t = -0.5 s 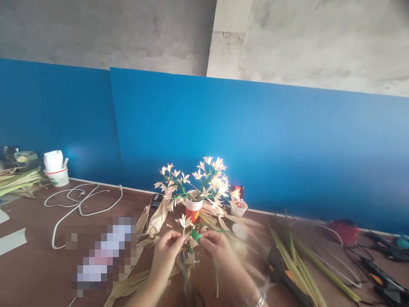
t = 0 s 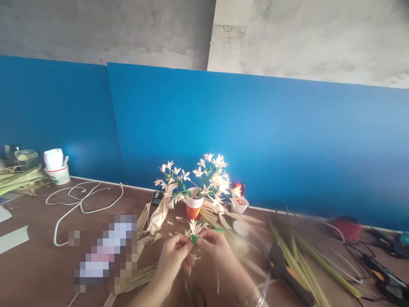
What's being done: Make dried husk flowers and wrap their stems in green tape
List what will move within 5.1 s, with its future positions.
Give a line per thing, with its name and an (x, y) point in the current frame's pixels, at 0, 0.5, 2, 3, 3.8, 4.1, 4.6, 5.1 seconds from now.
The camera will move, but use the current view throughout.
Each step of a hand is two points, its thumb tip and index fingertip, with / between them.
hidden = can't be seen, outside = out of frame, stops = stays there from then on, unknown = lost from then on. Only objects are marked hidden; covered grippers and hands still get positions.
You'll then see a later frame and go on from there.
dried husk flower on a stem: (194, 229) (195, 230) (194, 233) (194, 234) (190, 228) (191, 228) (196, 229) (205, 226)
green tape strip: (195, 239) (197, 238) (219, 229) (219, 228) (210, 224) (207, 223) (224, 228) (223, 242)
left hand: (197, 242)/(192, 248) (198, 243)/(192, 250) (200, 245)/(193, 252) (196, 238)/(193, 252) (191, 234)/(191, 244) (194, 238)/(195, 244) (196, 234)/(198, 233) (212, 234)/(210, 234)

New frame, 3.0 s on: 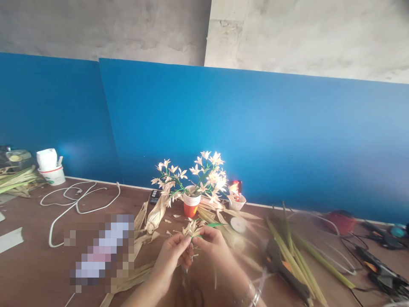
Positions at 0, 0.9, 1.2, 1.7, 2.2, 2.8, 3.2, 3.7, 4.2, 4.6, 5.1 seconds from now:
dried husk flower on a stem: (192, 231) (187, 225) (188, 226) (193, 226) (202, 224) (201, 223) (200, 223) (198, 221) (196, 221) (195, 221) (192, 218)
green tape strip: (213, 225) (205, 222) (203, 221) (216, 224) (208, 234) (207, 229) (206, 232) (204, 235) (208, 237) (204, 237) (199, 234)
left hand: (193, 235)/(191, 249) (188, 232)/(188, 242) (192, 235)/(192, 242) (193, 231)/(195, 230) (209, 231)/(208, 231) (207, 227)/(206, 232) (206, 227)/(205, 233) (206, 225)/(205, 231) (203, 225)/(202, 232) (202, 226)/(200, 232) (199, 221)/(198, 224)

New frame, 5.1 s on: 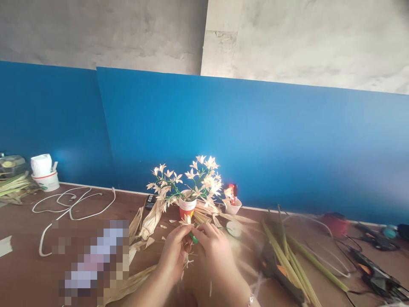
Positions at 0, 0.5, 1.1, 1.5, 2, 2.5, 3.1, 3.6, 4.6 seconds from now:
left hand: (194, 225)/(193, 228) (198, 225)/(199, 230) (201, 228)/(201, 233) (200, 228)/(199, 238) (200, 228)/(198, 236) (198, 230)/(198, 233) (198, 232)/(196, 237) (197, 227)/(194, 236) (200, 227)/(196, 232)
right hand: (201, 241)/(189, 233) (199, 227)/(201, 240) (200, 231)/(204, 240) (201, 231)/(202, 241) (200, 231)/(203, 236) (203, 235)/(200, 239) (204, 237)/(199, 246) (201, 236)/(195, 241) (200, 232)/(204, 242)

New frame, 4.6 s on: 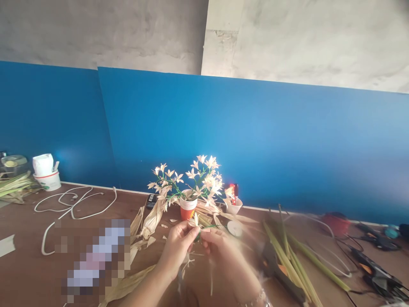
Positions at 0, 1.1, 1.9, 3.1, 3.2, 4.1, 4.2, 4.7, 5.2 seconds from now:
dried husk flower on a stem: (195, 223) (201, 218) (204, 221) (194, 222) (193, 222) (197, 230) (200, 226) (204, 224) (202, 229)
green tape strip: (199, 235) (202, 230) (202, 233) (206, 224) (201, 229) (212, 227) (213, 228) (200, 229) (205, 227)
left hand: (201, 226)/(197, 232) (195, 226)/(198, 228) (194, 220)/(196, 228) (198, 228)/(197, 231) (199, 228)/(198, 231) (200, 235)/(200, 235) (199, 233)/(197, 232) (199, 230)/(197, 233) (195, 238)/(200, 238)
right hand: (200, 231)/(205, 242) (208, 231)/(207, 236) (207, 230)/(208, 236) (200, 232)/(198, 238) (202, 229)/(200, 234) (203, 234)/(199, 244) (203, 237)/(200, 248) (207, 236)/(206, 244) (202, 231)/(200, 239)

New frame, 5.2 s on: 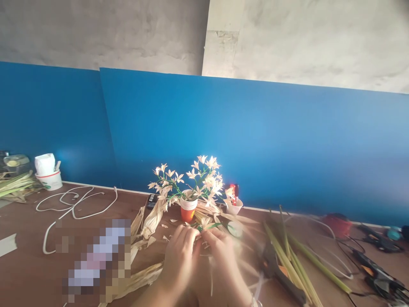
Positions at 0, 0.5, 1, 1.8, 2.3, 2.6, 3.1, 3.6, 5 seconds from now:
dried husk flower on a stem: (202, 229) (203, 225) (202, 237) (208, 236) stops
green tape strip: (206, 227) (205, 226) (202, 249) (205, 224) (208, 221) (202, 230) (202, 236) (207, 224) (201, 227)
left hand: (196, 238)/(200, 238) (194, 231)/(196, 234) (199, 243)/(200, 245) (206, 238)/(205, 222) (203, 237)/(202, 241) (202, 231)/(201, 234) (203, 228)/(201, 233) (199, 234)/(201, 233) (200, 229)/(199, 233)
right hand: (202, 231)/(201, 239) (201, 230)/(199, 241) (211, 242)/(202, 244) (210, 238)/(204, 240) (206, 237)/(206, 244) (210, 241)/(204, 233) (208, 232)/(203, 236) (203, 238)/(201, 240) (205, 239)/(200, 235)

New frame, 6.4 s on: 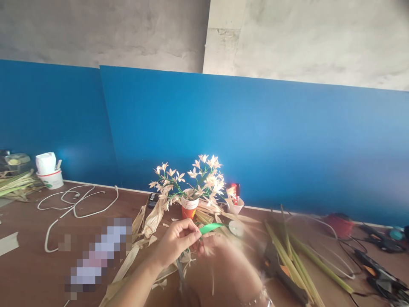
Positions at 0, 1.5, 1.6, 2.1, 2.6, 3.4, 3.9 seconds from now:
green tape strip: (209, 228) (215, 231) (214, 228) (201, 227) (209, 227) (204, 225) (200, 236)
right hand: (202, 240)/(201, 247) (201, 242)/(200, 250) (201, 239)/(198, 243) (207, 234)/(202, 239) (200, 238)/(200, 243) (205, 239)/(202, 236) (209, 234)/(204, 241)

